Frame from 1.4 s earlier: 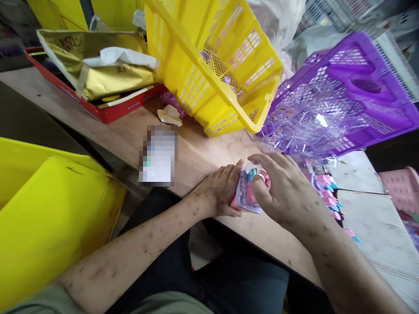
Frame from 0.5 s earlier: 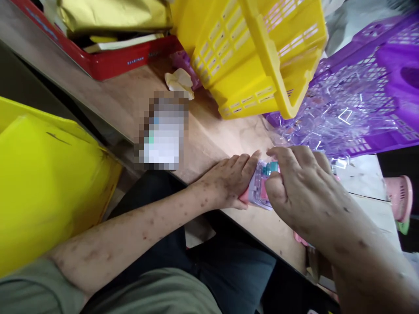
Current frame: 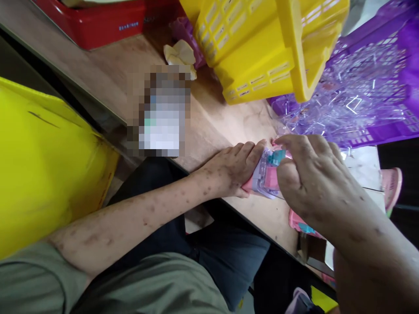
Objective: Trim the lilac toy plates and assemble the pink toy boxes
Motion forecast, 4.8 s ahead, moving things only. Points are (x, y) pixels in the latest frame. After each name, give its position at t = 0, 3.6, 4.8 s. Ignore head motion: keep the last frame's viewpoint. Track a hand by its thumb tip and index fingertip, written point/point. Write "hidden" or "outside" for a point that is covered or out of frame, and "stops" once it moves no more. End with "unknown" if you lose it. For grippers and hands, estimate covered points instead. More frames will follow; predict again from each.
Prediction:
pink toy box with lilac top: (267, 172) (269, 141) (269, 141)
pink toy box with lilac top: hidden (276, 196) (286, 194)
clear plastic lid: (274, 170) (284, 133) (284, 133)
left hand: (246, 192)/(268, 142) (264, 216)/(307, 172) (269, 214)/(290, 178)
right hand: (284, 162)/(268, 145) (384, 126)/(365, 114) (315, 193)/(316, 169)

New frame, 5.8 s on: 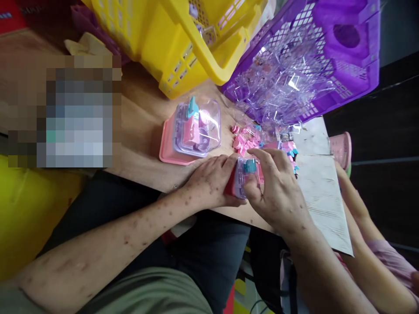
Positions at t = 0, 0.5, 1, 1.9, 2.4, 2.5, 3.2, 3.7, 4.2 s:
pink toy box with lilac top: (245, 179) (250, 179) (246, 179) (226, 139) stops
pink toy box with lilac top: hidden hidden (298, 169) (282, 184) (247, 194) (244, 193) (249, 190) stops
clear plastic lid: (252, 177) (260, 178) (256, 178) (235, 131) stops
clear plastic lid: hidden hidden hidden hidden hidden hidden (321, 184) (262, 193) (256, 191)
left hand: (237, 198)/(240, 160) (240, 203)/(241, 158) (238, 200)/(244, 156) (224, 212)/(237, 203) (234, 219)/(239, 163) (232, 216)/(237, 165) (240, 217)/(247, 170) (242, 216)/(250, 168) (242, 213)/(251, 171)
right hand: (250, 176)/(247, 152) (265, 161)/(250, 149) (258, 145)/(248, 138) (284, 178)/(302, 174) (279, 128)/(275, 114) (248, 107)/(258, 88) (284, 200)/(301, 158) (250, 198)/(256, 166) (254, 192)/(251, 165)

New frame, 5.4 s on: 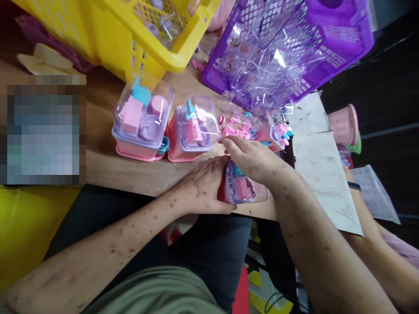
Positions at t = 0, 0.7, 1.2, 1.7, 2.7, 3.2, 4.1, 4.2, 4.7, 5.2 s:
pink toy box with lilac top: (241, 184) (232, 164) (205, 138) stops
pink toy box with lilac top: (275, 137) (275, 137) (275, 137) (284, 156) (233, 192) (239, 192) (244, 196) (243, 197) (245, 197) (245, 194)
clear plastic lid: (249, 183) (242, 158) (211, 129) stops
clear plastic lid: hidden hidden hidden hidden hidden (280, 191) (254, 194) (251, 195) (253, 195) (252, 191)
left hand: (234, 209)/(235, 163) (222, 199)/(219, 161) (202, 207)/(210, 204) (211, 213)/(225, 204) (221, 209)/(227, 167) (234, 219)/(242, 173) (238, 220)/(242, 174) (238, 219)/(242, 173) (250, 231)/(248, 177) (250, 229)/(243, 177)
right hand: (223, 142)/(221, 149) (255, 149)/(239, 145) (267, 115)/(272, 116) (287, 156)/(322, 142) (245, 89)/(253, 54) (291, 225)/(287, 166) (250, 216)/(250, 172) (249, 195)/(250, 171) (253, 184)/(245, 168) (248, 187)/(242, 172)

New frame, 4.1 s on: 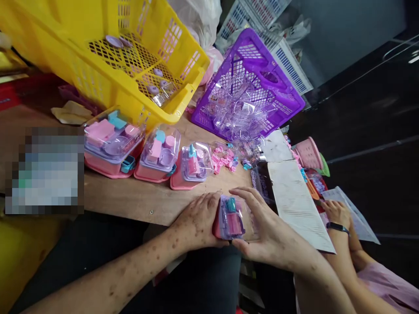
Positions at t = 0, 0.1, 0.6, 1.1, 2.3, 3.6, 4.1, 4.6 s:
pink toy box with lilac top: (228, 218) (227, 219) (229, 219) (229, 216) (232, 218) (212, 199) stops
clear plastic lid: (236, 215) (234, 216) (236, 217) (235, 214) (237, 215) (216, 195) stops
clear plastic lid: hidden hidden hidden hidden hidden hidden (228, 145) (248, 209)
left hand: (224, 243)/(225, 197) (224, 242)/(224, 196) (234, 252)/(229, 199) (234, 250)/(226, 200) (234, 248)/(226, 202) (204, 222)/(220, 210) unknown
right hand: (231, 235)/(228, 195) (228, 215)/(228, 194) (231, 205)/(224, 192) (228, 209)/(223, 195) (226, 206)/(224, 193) (244, 164)/(232, 156) (224, 149)/(230, 141) (254, 192)/(258, 182)

